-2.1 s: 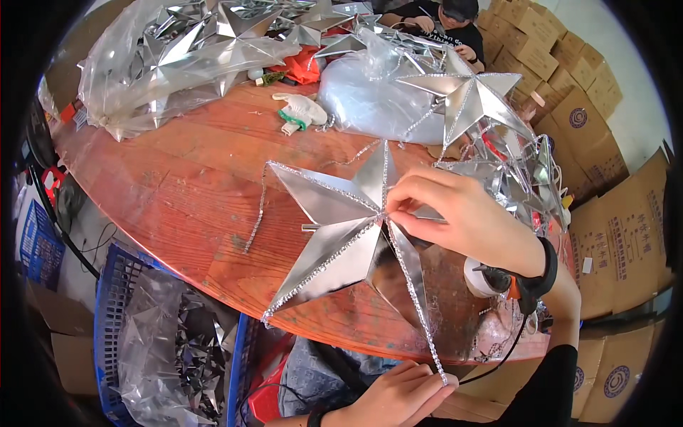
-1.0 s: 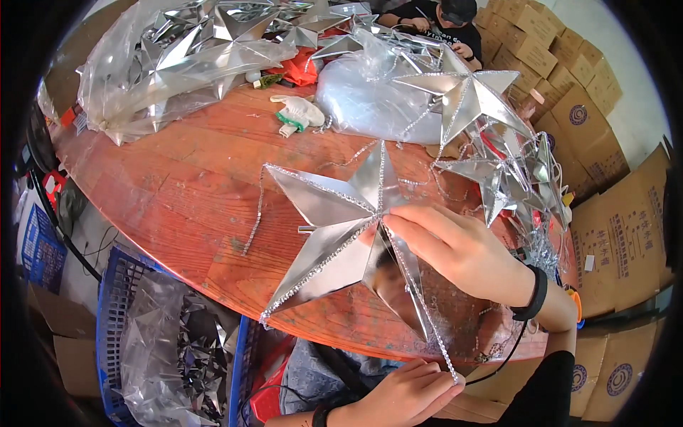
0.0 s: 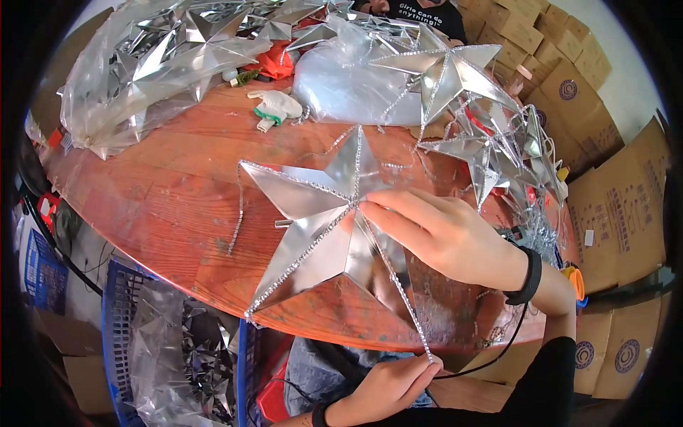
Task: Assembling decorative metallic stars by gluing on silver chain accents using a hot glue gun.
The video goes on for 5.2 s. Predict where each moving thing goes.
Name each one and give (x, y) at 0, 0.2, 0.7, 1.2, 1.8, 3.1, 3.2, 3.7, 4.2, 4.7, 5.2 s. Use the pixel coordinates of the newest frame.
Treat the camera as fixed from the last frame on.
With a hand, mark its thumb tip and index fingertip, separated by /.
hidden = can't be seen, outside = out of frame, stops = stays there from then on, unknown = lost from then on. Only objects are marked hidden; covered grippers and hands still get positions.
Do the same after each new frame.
silver metallic star with chain trim: (353, 205) (353, 205) (353, 205) (353, 205) (350, 206) (349, 215) (350, 216) (349, 218) (347, 217) (343, 218) (340, 218)
silver chain strip: (395, 280) (393, 277) (392, 279) (314, 278) stops
green hot glue gun: (514, 237) (514, 237) (514, 237) (514, 237) (514, 237) (463, 213) (459, 213) (455, 212) (464, 231) (485, 274) (489, 278)
left hand: (432, 368)/(438, 367) (429, 364)/(433, 362) (417, 365)/(423, 363) (368, 369)/(367, 357) (357, 314)/(345, 285) (243, 287)/(254, 283) (253, 291)/(259, 288) (259, 297)/(262, 295) (257, 296)/(261, 293) (254, 297)/(254, 292) (255, 293)/(253, 290)
right hand: (396, 235)/(382, 211) (394, 233)/(381, 212) (394, 231)/(383, 216) (482, 196)/(488, 180) (538, 252)/(543, 253) (457, 260)/(456, 232) (454, 261)/(454, 232) (459, 246)/(458, 236) (463, 277)/(466, 242) (493, 305)/(497, 261) (491, 316)/(494, 277)

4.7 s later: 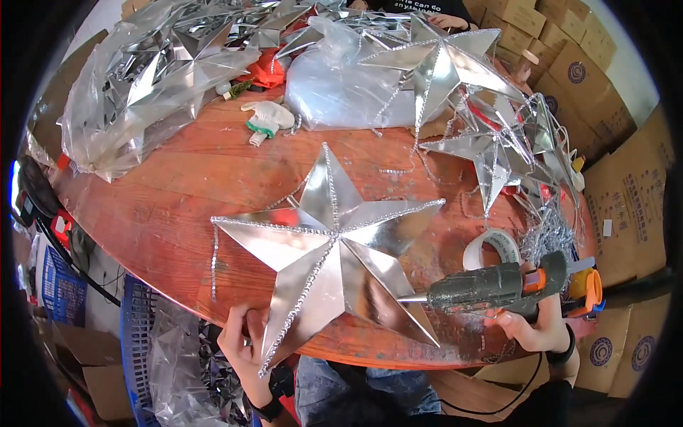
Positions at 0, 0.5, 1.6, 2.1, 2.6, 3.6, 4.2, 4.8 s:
silver metallic star with chain trim: (335, 235) (333, 235) (316, 232) (309, 235) (287, 235) (285, 231) (306, 231) (350, 240)
green hot glue gun: (491, 289) (495, 295) (517, 335) (520, 322) (518, 258) stops
silver chain strip: hidden hidden hidden hidden hidden (593, 228) (624, 207) (455, 375)
left hand: (253, 315)/(253, 310) (254, 311)/(252, 308) (246, 308)/(241, 303) (246, 310)/(235, 301) (231, 309)/(222, 296) (227, 308)/(222, 294) (243, 310)/(233, 299) outside
right hand: (500, 321)/(505, 273) (495, 334)/(501, 291) (514, 366)/(522, 330) (516, 359)/(529, 324) (534, 268)/(536, 266) (602, 231)/(604, 228) (640, 240)/(639, 230) (508, 396)/(489, 394)

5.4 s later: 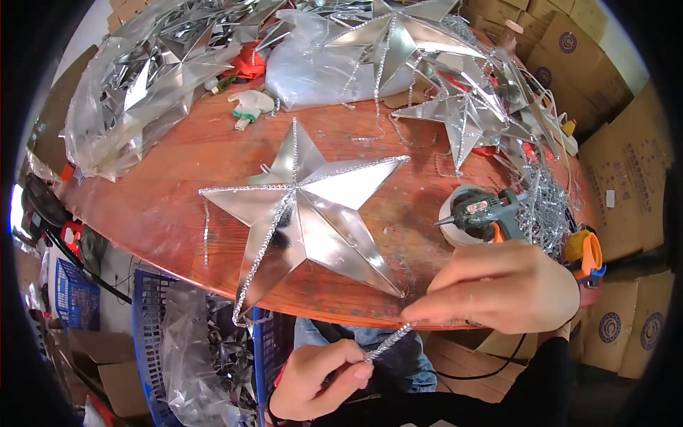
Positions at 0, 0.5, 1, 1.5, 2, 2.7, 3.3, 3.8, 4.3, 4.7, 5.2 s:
silver chain strip: (390, 342) (398, 328) (396, 322) (390, 322) (386, 313) (398, 317) (385, 317) (379, 313) (379, 310) (376, 313) (401, 356)
left hand: (364, 364)/(350, 373) (339, 365)/(325, 378) (328, 365)/(319, 375) (331, 361)/(321, 370) (335, 359)/(324, 366) (364, 345)/(360, 364) (337, 341)/(338, 362) (337, 343)/(335, 364) (324, 345)/(321, 365) (305, 340)/(309, 362) (402, 373)/(389, 347)
right hand: (444, 327)/(418, 311) (463, 289)/(461, 271) (460, 279)/(455, 266) (458, 286)/(453, 270) (450, 273)/(448, 255) (452, 275)/(453, 265) (457, 272)/(442, 267) (450, 272)/(430, 258) (453, 278)/(443, 255) (458, 291)/(449, 275) (436, 352)/(422, 343)

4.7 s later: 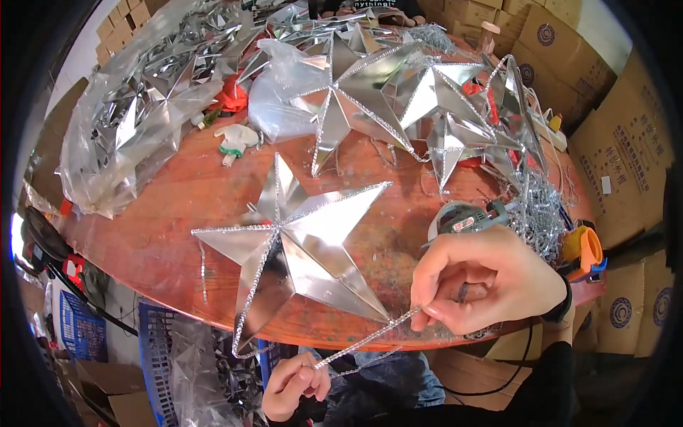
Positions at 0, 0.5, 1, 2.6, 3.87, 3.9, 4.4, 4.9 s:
silver chain strip: (365, 341) (383, 380) (379, 376) (364, 325) (336, 295) (335, 295) (338, 292) (340, 288)
left hand: (302, 368)/(309, 387) (396, 394)/(380, 370) (383, 379)/(375, 363) (375, 377)/(374, 380) (441, 372)/(445, 354) (441, 372)/(446, 355) (442, 370)/(447, 353) (440, 360)/(442, 352)
right hand: (438, 317)/(427, 303) (424, 374)/(408, 367) (408, 375)/(388, 361) (400, 289)/(390, 267) (307, 229)/(302, 216) (308, 230)/(303, 216) (324, 237)/(306, 222) (332, 239)/(302, 225)

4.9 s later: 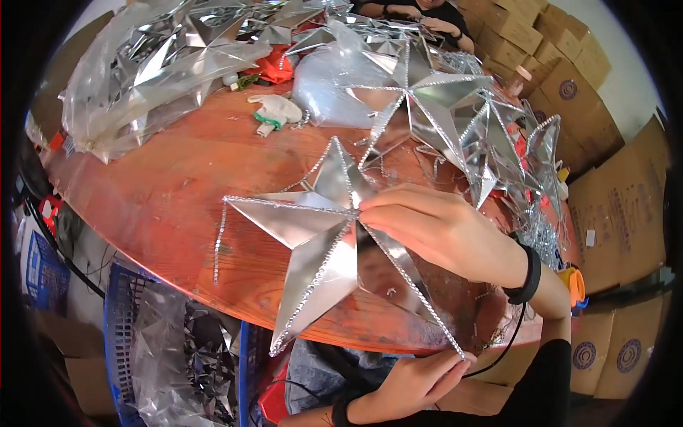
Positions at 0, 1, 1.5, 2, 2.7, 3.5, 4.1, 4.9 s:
silver metallic star with chain trim: (354, 215) (354, 215) (354, 215) (337, 220) (373, 28) (329, 59) (343, 57) (343, 57)
silver chain strip: (413, 286) (413, 290) (401, 277) (401, 277) hidden hidden hidden hidden
plain silver metallic star: hidden hidden hidden hidden hidden hidden (173, 57) outside
left hand: (464, 363)/(465, 356) (442, 358)/(447, 352) (379, 396)/(380, 385) (377, 382)/(384, 367) (359, 374)/(365, 359) (187, 231)/(183, 221) (198, 235)/(193, 220) (189, 235)/(186, 225)
right hand: (402, 237)/(378, 217) (387, 244)/(385, 229) (424, 239)/(420, 216) (407, 224)/(402, 209) (415, 67)/(427, 55) (307, 43)/(313, 27) (172, 60)/(165, 54) outside

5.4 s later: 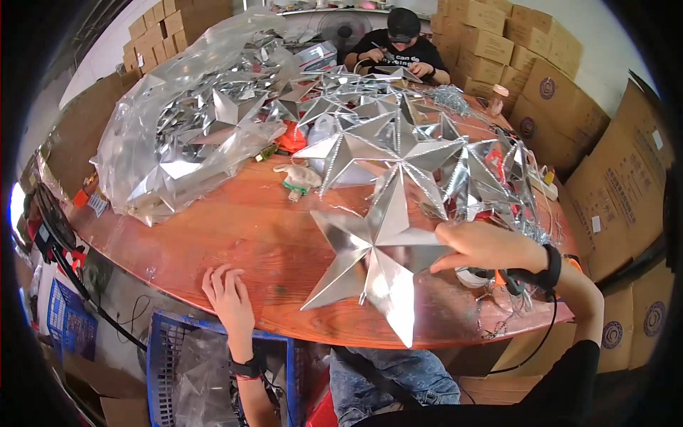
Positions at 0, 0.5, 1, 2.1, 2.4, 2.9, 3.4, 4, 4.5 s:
green hot glue gun: (504, 276) (504, 276) (491, 260) (449, 253) (437, 257) (450, 257) (469, 293) (466, 301) (480, 326)
plain silver metallic star: (372, 246) (367, 248) (367, 248) (379, 255) (368, 261) (380, 256) (373, 254) stops
left hand: (237, 282)/(240, 275) (230, 281)/(231, 274) (228, 283)/(228, 276) (308, 309)/(306, 303) (301, 320)/(300, 313) (306, 309)/(307, 305) (299, 310)/(300, 306) (291, 314)/(295, 312) (291, 310)/(293, 304)
right hand: (434, 274)/(449, 242) (439, 251)/(444, 232) (495, 282)/(506, 266) (452, 287)/(453, 264) (450, 281)/(443, 251) (458, 289)/(454, 264) (467, 315)/(469, 300) (469, 314)/(470, 298) (482, 340)/(480, 322)

